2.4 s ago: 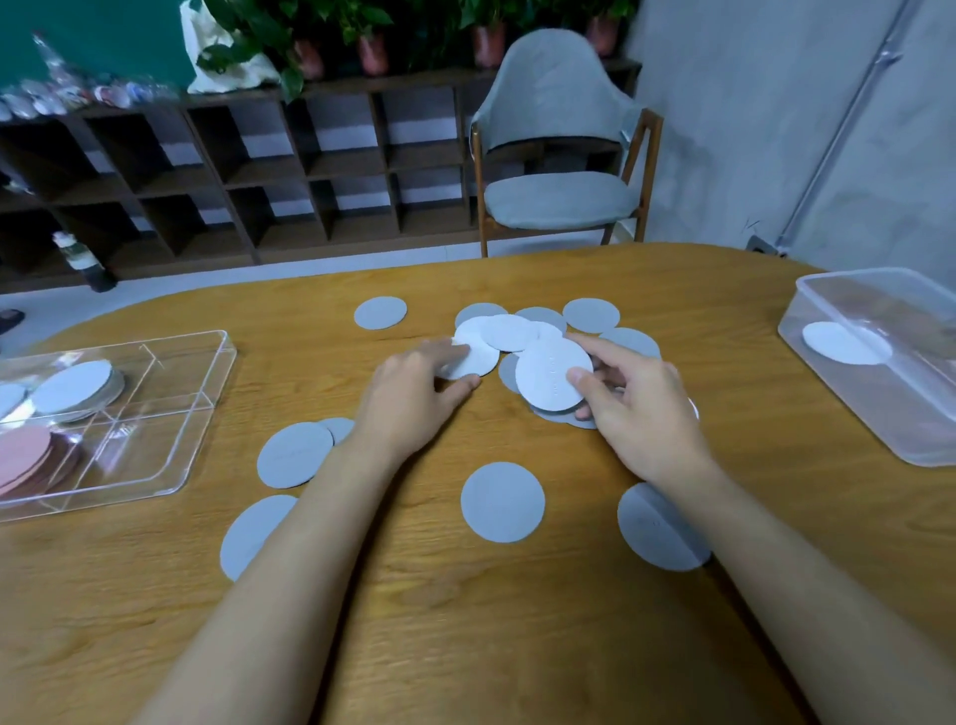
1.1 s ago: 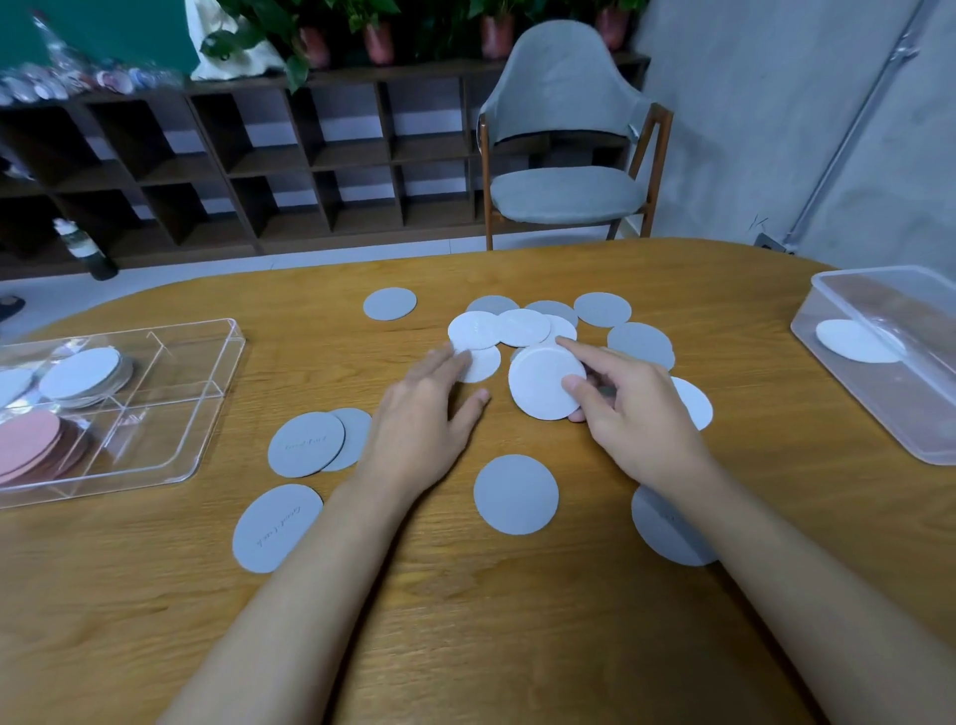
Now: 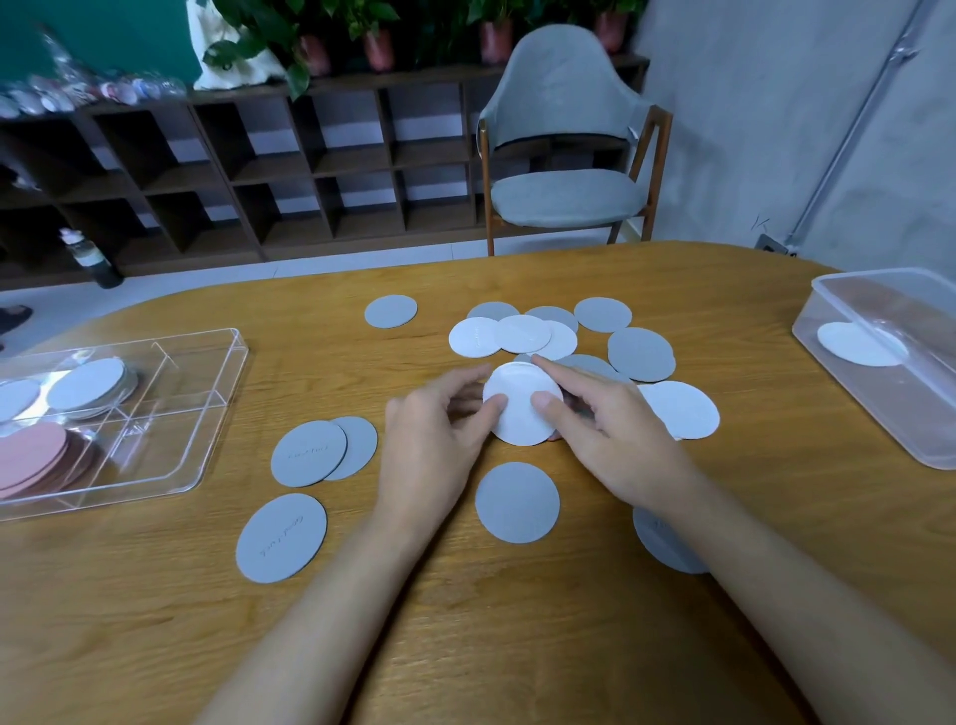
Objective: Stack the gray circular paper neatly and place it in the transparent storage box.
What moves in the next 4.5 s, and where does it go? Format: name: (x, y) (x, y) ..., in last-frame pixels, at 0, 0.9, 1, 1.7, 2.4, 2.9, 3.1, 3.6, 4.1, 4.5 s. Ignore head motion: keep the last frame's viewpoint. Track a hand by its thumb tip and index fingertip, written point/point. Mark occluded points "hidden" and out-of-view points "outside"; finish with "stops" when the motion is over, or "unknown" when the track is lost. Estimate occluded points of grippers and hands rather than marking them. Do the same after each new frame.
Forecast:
stack of white paper circles: (523, 401) (574, 375) (575, 374) (560, 381) (539, 394) (603, 365) (618, 356) (604, 362) (577, 376) (561, 391)
white paper circle: (475, 336) (481, 337) (484, 342) (520, 394) (540, 403) hidden hidden hidden hidden hidden
white paper circle: (523, 333) (523, 333) (523, 333) (523, 333) (523, 333) (528, 334) (533, 334) (528, 362) (549, 387) (559, 395)
left hand: (499, 398)/(494, 368) (497, 354)/(475, 320) (500, 352)/(480, 333) (501, 391)/(513, 377) (533, 404)/(511, 397) (524, 364)/(519, 327) (550, 354)/(539, 318) (516, 369)/(521, 363) (533, 374)/(535, 339) (549, 382)/(535, 356)
right hand: (545, 389)/(531, 349) (598, 368)/(584, 331) (598, 367)/(583, 330) (583, 373)/(568, 329) (558, 389)/(546, 339) (624, 357)/(608, 326) (639, 351)/(627, 317) (627, 355)/(615, 319) (596, 366)/(573, 330) (574, 388)/(571, 332)

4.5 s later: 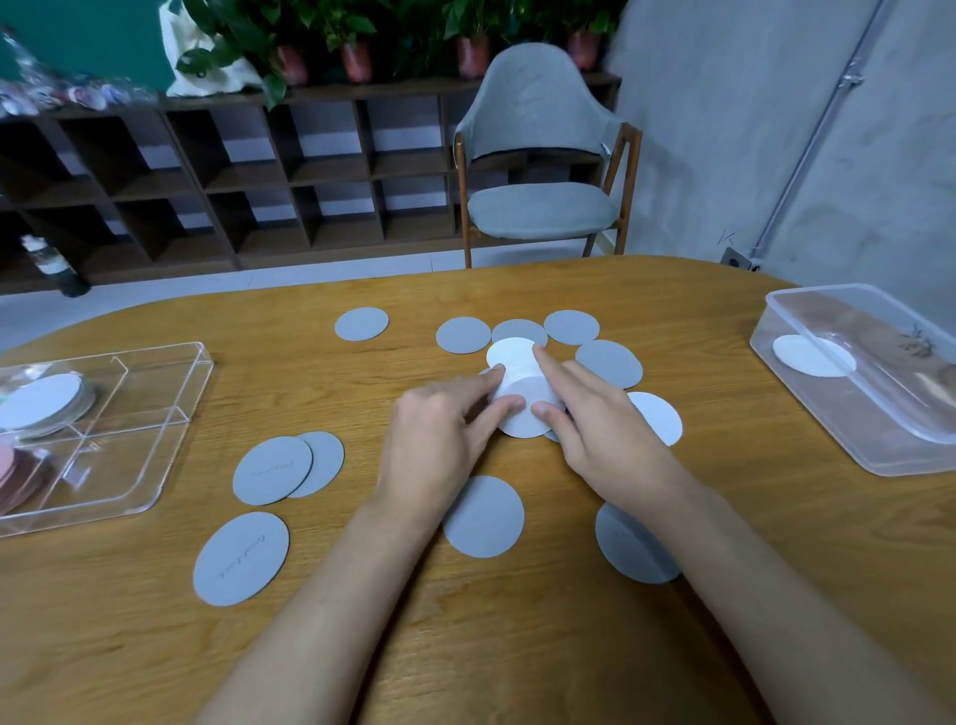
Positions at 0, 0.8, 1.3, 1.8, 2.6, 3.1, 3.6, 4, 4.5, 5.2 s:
stack of white paper circles: (526, 404) (623, 371) (620, 372) (611, 381) (659, 377) (683, 375) (683, 377) (672, 383) (649, 393) (652, 402)
white paper circle: (512, 356) (528, 358) (526, 367) (584, 388) hidden hidden hidden hidden hidden hidden
white paper circle: (663, 424) (663, 424) (663, 424) (663, 424) (663, 424) (663, 424) (648, 430) (641, 401) (663, 396) hidden
white paper circle: (617, 436) (617, 436) (617, 436) (617, 436) (617, 436) (617, 436) (620, 445) (633, 432) (653, 414) hidden
left hand: (513, 395)/(500, 369) (527, 372)/(511, 340) (511, 355)/(505, 327) (556, 384)/(556, 361) (638, 405)/(627, 378) (583, 418)/(590, 391) (634, 429)/(615, 387) (614, 404)/(625, 371) (646, 406)/(623, 348) (649, 411)/(637, 371)
right hand: (538, 401)/(535, 345) (637, 372)/(629, 326) (633, 374)/(626, 328) (621, 378)/(609, 329) (685, 376)/(668, 325) (709, 379)/(699, 325) (709, 378)/(702, 323) (695, 383)/(686, 326) (670, 395)/(655, 342) (679, 404)/(663, 349)

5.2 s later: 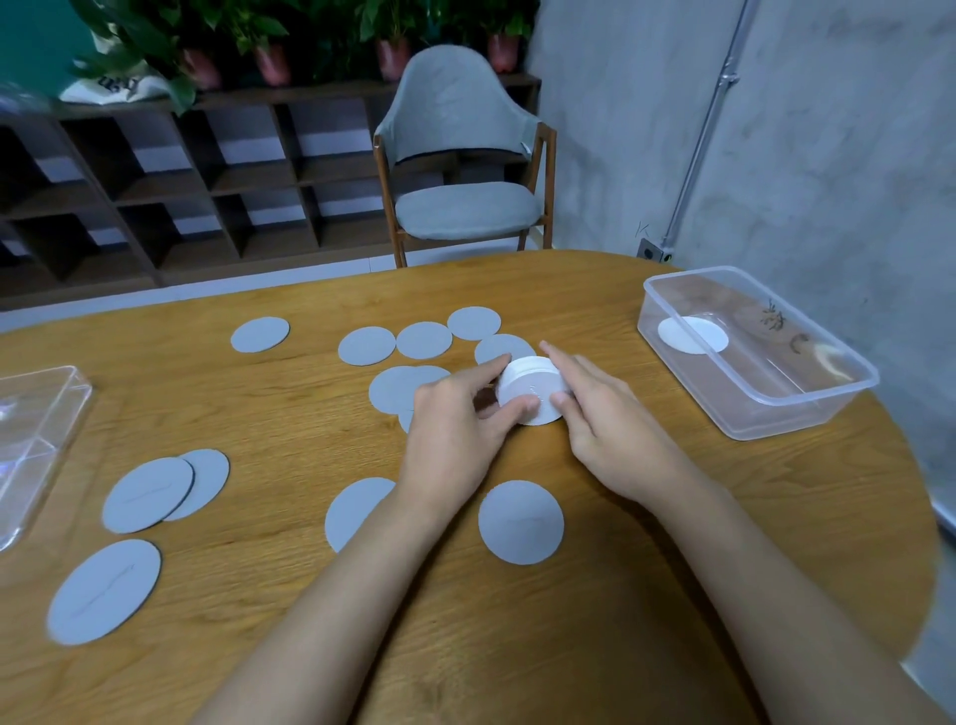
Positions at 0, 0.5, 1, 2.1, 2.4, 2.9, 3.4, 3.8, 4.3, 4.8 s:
stack of white paper circles: (533, 390) (417, 400) outside outside outside outside stops
gray paper circle: (148, 495) (148, 495) (148, 495) (148, 495) (148, 495) (148, 495) (148, 495) (154, 494) (178, 473) (247, 446)
gray paper circle: (205, 480) (205, 480) (205, 480) (205, 480) (205, 480) (205, 480) (205, 480) (205, 480) (195, 490) (185, 500)
left hand: (528, 399)/(517, 362) (389, 414)/(386, 386) outside outside outside outside outside (156, 530)/(146, 465) (174, 512)/(152, 419) (172, 500)/(165, 442)
right hand: (558, 390)/(544, 338) (440, 404)/(427, 361) (8, 447)/outside outside outside outside outside (178, 505)/(175, 470) (189, 468)/(194, 441) (248, 437)/(246, 412)

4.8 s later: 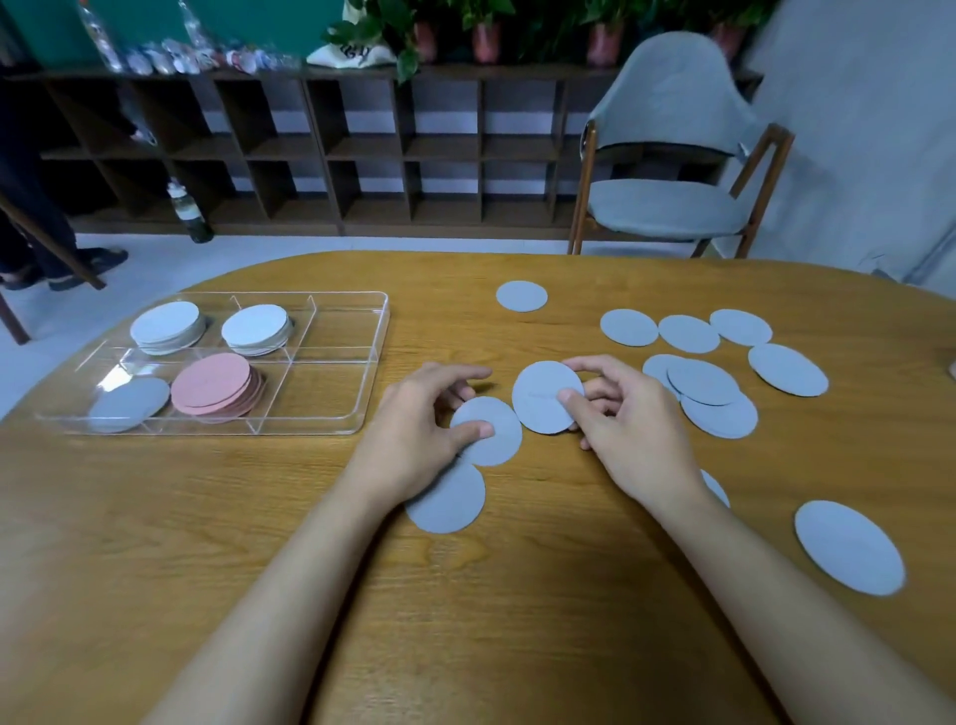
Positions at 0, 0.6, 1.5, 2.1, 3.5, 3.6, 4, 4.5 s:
gray paper circle: (547, 396) (519, 411) (573, 427) hidden hidden hidden hidden hidden
gray paper circle: (447, 498) (447, 498) (536, 448) (664, 411) hidden hidden hidden hidden
gray paper circle: (715, 487) (715, 487) (715, 487) (715, 487) (720, 425) (727, 428) hidden hidden
gray paper circle: (848, 547) (848, 547) (848, 547) (848, 547) (848, 547) (848, 547) (848, 547) (839, 519)
stack of gray paper circles: hidden hidden hidden (669, 413) (691, 423) (696, 426) (755, 401) (762, 400)
left hand: (490, 428)/(490, 376) (494, 398)/(479, 376) (532, 439)/(514, 421) (666, 403)/(642, 384) (678, 416)/(671, 396) (688, 416)/(673, 400) (803, 523)/(779, 472) (851, 541)/(809, 500)
right hand: (566, 389)/(563, 366) (531, 410)/(515, 381) (611, 426)/(585, 398) (700, 404)/(683, 363) (728, 415)/(705, 381) (724, 422)/(708, 382) (787, 394)/(771, 365) (793, 392)/(777, 363)

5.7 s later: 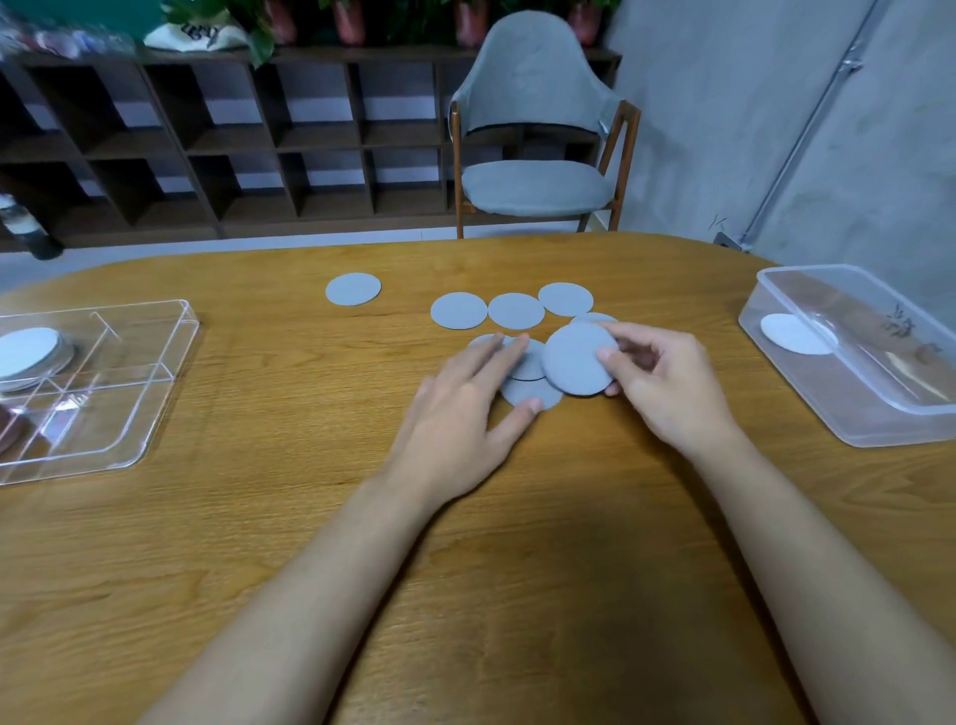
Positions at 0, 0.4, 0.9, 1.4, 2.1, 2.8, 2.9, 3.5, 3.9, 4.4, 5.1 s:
stack of gray paper circles: (580, 359) (579, 358) (556, 362) (534, 385) (561, 357) (547, 368) (540, 381) (545, 369) (560, 360) (532, 386) (525, 379)
gray paper circle: (526, 360) (515, 383) (517, 394) (512, 387) hidden hidden hidden hidden hidden hidden hidden
gray paper circle: (532, 393) (532, 393) (532, 393) (532, 393) (532, 393) (532, 393) (532, 393) (532, 393) (551, 439) (532, 389) hidden
gray paper circle: hidden hidden (566, 441) (584, 456) (592, 459) (529, 414) (518, 397) hidden hidden hidden hidden
left hand: (536, 396)/(523, 341) (528, 414)/(506, 382) (495, 370)/(497, 373) (499, 381)/(488, 373) (596, 492)/(580, 431) (510, 403)/(510, 376) (501, 390)/(495, 354) (534, 395)/(512, 347) (549, 446)/(548, 391) (509, 389)/(491, 385) (512, 382)/(501, 357)
right hand: (603, 348)/(587, 322) (604, 349)/(588, 322) (584, 353)/(572, 322) (554, 368)/(529, 338) (586, 353)/(577, 319) (573, 358)/(554, 329) (564, 365)/(540, 337) (567, 362)/(556, 318) (582, 354)/(576, 314) (567, 363)/(535, 332) (546, 379)/(535, 332)

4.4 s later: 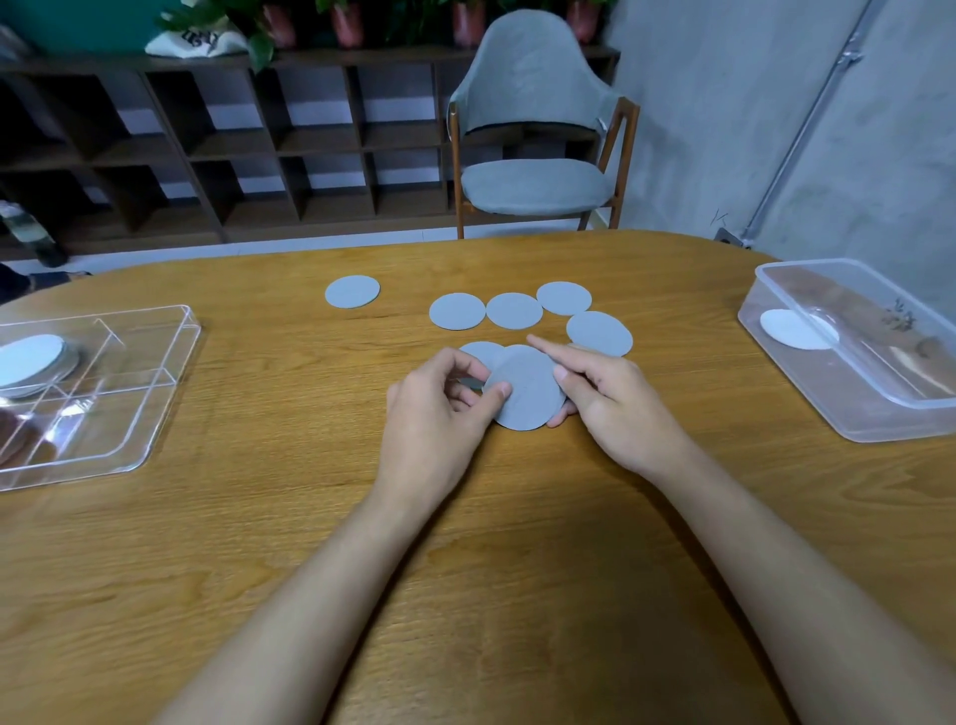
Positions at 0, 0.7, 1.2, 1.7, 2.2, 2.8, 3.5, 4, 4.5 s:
stack of gray paper circles: (529, 386) (521, 379) (550, 362) (553, 356) (523, 382) (521, 384) (618, 375) (682, 350) (670, 351)
gray paper circle: (481, 354) (481, 354) (485, 378) (482, 384) (508, 382) hidden hidden hidden hidden
gray paper circle: (599, 333) (599, 333) (599, 333) (599, 333) (599, 333) (599, 333) (599, 333) (618, 334) (628, 358)
left hand: (507, 389)/(488, 385) (508, 382)/(497, 358) (496, 398)/(480, 367) (471, 378)/(473, 375) (496, 379)/(484, 340) (505, 382)/(495, 344) (605, 374)/(596, 343) (629, 363)/(606, 320) (602, 355)/(608, 352)
right hand: (563, 362)/(531, 333) (543, 379)/(531, 332) (571, 361)/(562, 321) (578, 353)/(570, 309) (555, 369)/(523, 332) (540, 379)/(529, 339) (630, 375)/(620, 334) (698, 347)/(700, 307) (682, 350)/(681, 311)

